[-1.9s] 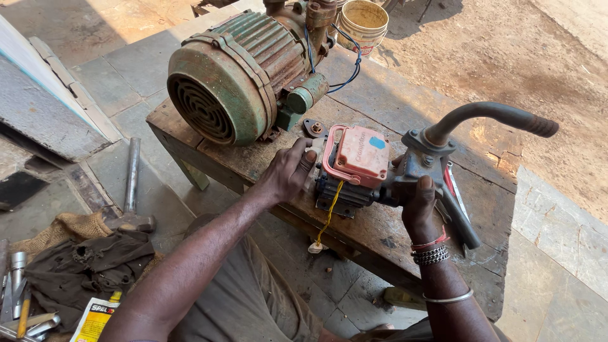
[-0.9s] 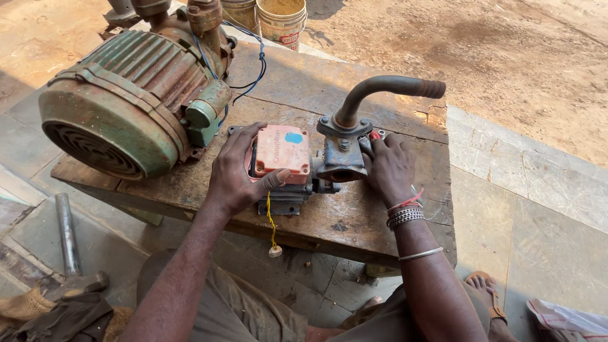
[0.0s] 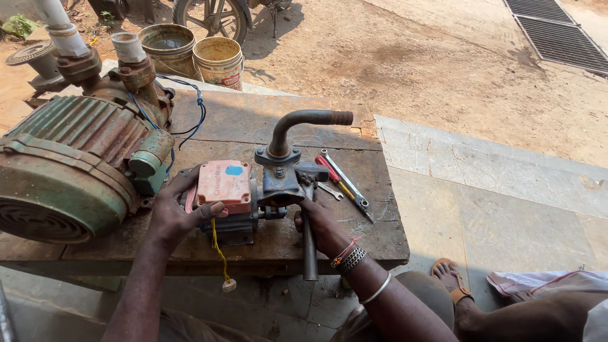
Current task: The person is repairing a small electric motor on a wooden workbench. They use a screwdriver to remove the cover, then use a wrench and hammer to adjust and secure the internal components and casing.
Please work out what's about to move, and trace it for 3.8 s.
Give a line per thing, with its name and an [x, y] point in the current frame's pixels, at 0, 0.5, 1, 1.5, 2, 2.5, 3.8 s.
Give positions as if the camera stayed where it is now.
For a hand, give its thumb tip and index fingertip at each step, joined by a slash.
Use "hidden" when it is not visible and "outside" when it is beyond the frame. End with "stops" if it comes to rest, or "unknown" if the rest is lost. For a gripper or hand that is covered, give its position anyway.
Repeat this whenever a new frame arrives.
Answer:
small pump motor with pink cover and curved pipe: [247, 194] [219, 205] [213, 206] stops
small hammer with steel handle: [307, 209] [287, 213] [310, 210] [284, 216] [292, 226] [297, 232] [292, 231]
left hand: [222, 211]/[206, 168] [192, 223]/[177, 184] [184, 223]/[163, 185] [181, 226]/[162, 190] [175, 225]/[162, 189] [179, 225]/[161, 190] [179, 228]/[156, 193]
right hand: [297, 194]/[299, 196] [279, 201]/[276, 203] [305, 194]/[300, 197] [280, 200]/[277, 203] [293, 209]/[283, 208] [290, 215]/[279, 217] [291, 214]/[283, 211]

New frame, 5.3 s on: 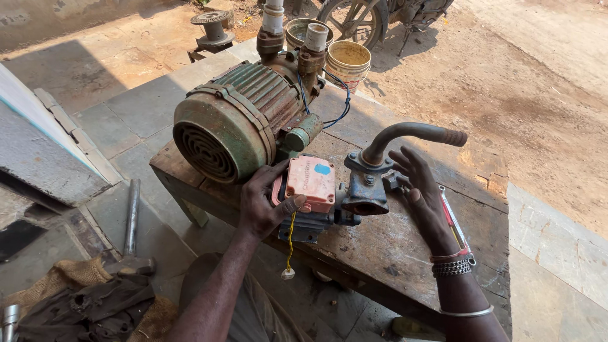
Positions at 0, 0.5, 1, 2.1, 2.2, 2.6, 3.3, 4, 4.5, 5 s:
small pump motor with pink cover and curved pipe: [329, 193] [355, 191] [374, 193] [374, 190] [375, 190] [380, 186] [392, 188] [390, 191] [378, 192] [380, 190]
left hand: [304, 198]/[288, 159] [325, 200]/[305, 161] [313, 216]/[308, 171] [348, 209]/[333, 179] [354, 204]/[333, 176] [384, 210]/[376, 168] [333, 202]/[328, 158] [331, 160]/[313, 161] [318, 180]/[310, 153] [313, 207]/[314, 164]
right hand: [397, 192]/[401, 153] [399, 191]/[406, 138] [427, 192]/[420, 153] [421, 195]/[421, 160] [418, 194]/[421, 159] [414, 193]/[422, 155] [440, 199]/[424, 172] [435, 202]/[435, 170] [420, 204]/[432, 164] [422, 205]/[433, 165]

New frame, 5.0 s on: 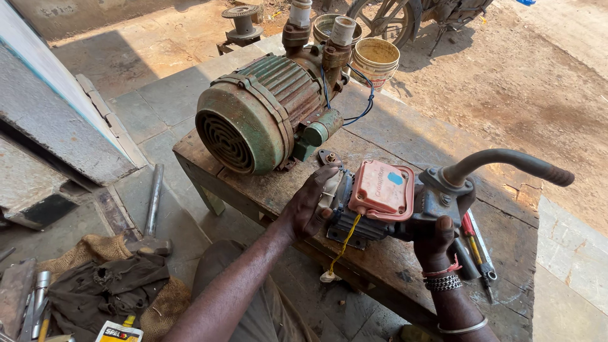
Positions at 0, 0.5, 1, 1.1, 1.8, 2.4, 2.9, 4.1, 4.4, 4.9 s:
small pump motor with pink cover and curved pipe: [401, 200] [397, 199] [399, 202] [398, 201] [394, 199] [403, 201] [402, 200] [411, 201] stops
left hand: [332, 210]/[336, 168] [325, 211]/[331, 167] [326, 213]/[334, 175] [327, 211]/[333, 176] [326, 166]/[316, 189] [324, 214]/[335, 172] [340, 170]/[326, 175] [327, 221]/[343, 168] [344, 199]/[346, 163] [347, 163]/[327, 178]
right hand: [444, 220]/[459, 180] [441, 217]/[456, 178] [445, 217]/[447, 180] [442, 220]/[452, 182] [445, 218]/[429, 198] [455, 224]/[440, 194] [457, 220]/[447, 186] [465, 222]/[452, 189] [472, 219]/[451, 189] [463, 222]/[458, 187]

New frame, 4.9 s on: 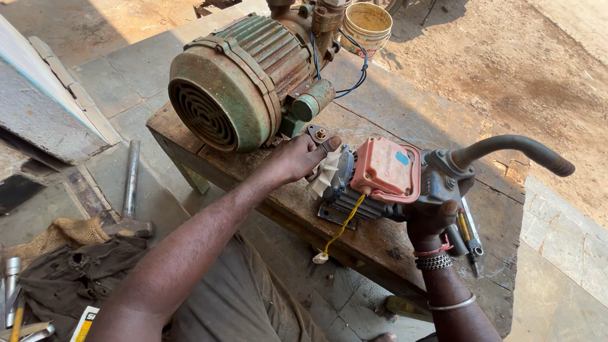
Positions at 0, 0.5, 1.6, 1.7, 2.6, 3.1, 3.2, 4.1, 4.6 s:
small pump motor with pink cover and curved pipe: [405, 183] [383, 185] [374, 183] [374, 184] [369, 182] stops
small hammer with steel handle: [454, 236] [454, 236] hidden hidden [427, 233] [428, 260] [418, 260] [424, 274] [414, 274]
left hand: [335, 143]/[313, 159] [315, 190]/[321, 148] [310, 178]/[311, 150] [312, 179]/[312, 152] [313, 179]/[314, 151] [313, 181]/[313, 152] [313, 179]/[313, 152] stops
right hand: [455, 203]/[450, 166] [430, 202]/[427, 166] [407, 192]/[420, 184] [407, 193]/[420, 185] [430, 219]/[422, 212] [430, 245]/[424, 236] [424, 246]/[416, 238] [418, 261]/[415, 249] [412, 263]/[411, 255]

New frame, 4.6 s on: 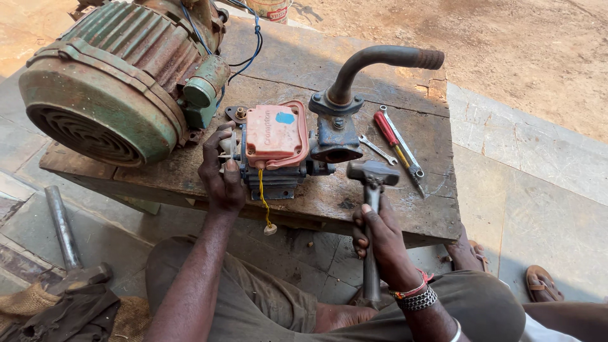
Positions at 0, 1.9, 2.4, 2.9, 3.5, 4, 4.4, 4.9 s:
small pump motor with pink cover and curved pipe: [295, 143] [225, 144] hidden hidden [262, 154] [252, 154] [240, 152] [255, 152]
small hammer with steel handle: [371, 217] [335, 179] [327, 176] [331, 180] [350, 184] [352, 177] [342, 181] [349, 194]
left hand: [229, 160]/[227, 132] [192, 182]/[187, 159] unknown
right hand: [365, 207]/[363, 200] [334, 172]/[339, 156] [321, 176]/[324, 159] [327, 180]/[329, 163] [344, 178]/[348, 165] [344, 173]/[349, 161] [338, 184]/[345, 164] [345, 190]/[340, 173]

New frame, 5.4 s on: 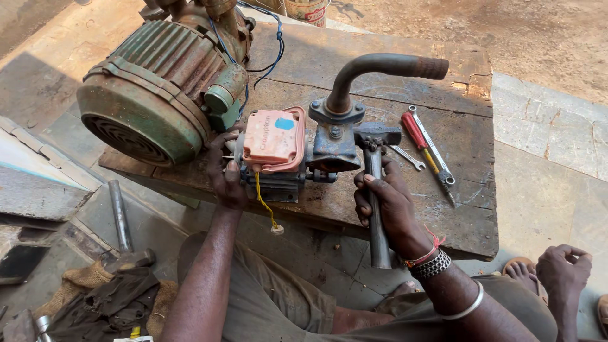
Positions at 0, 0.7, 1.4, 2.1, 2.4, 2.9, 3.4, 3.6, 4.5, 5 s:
small hammer with steel handle: [374, 181] [381, 176] [374, 236] [379, 216] [366, 214] [377, 208] [354, 218] [373, 219] [370, 177] [384, 132]
left hand: [232, 161]/[234, 134] [230, 161]/[234, 135] [224, 162]/[232, 135] [226, 161]/[231, 134] [228, 161]/[232, 135] [226, 161]/[232, 135] [223, 161]/[229, 136] [223, 161]/[228, 136] [225, 162]/[228, 138] [219, 170]/[222, 140]
right hand: [370, 179]/[370, 163] [369, 173]/[374, 164] [374, 230]/[376, 219] [367, 212]/[370, 195] [360, 213]/[360, 196] [362, 206]/[370, 189] [352, 210]/[358, 199] [362, 215]/[366, 201] [357, 178]/[359, 159] [392, 149]/[382, 117]

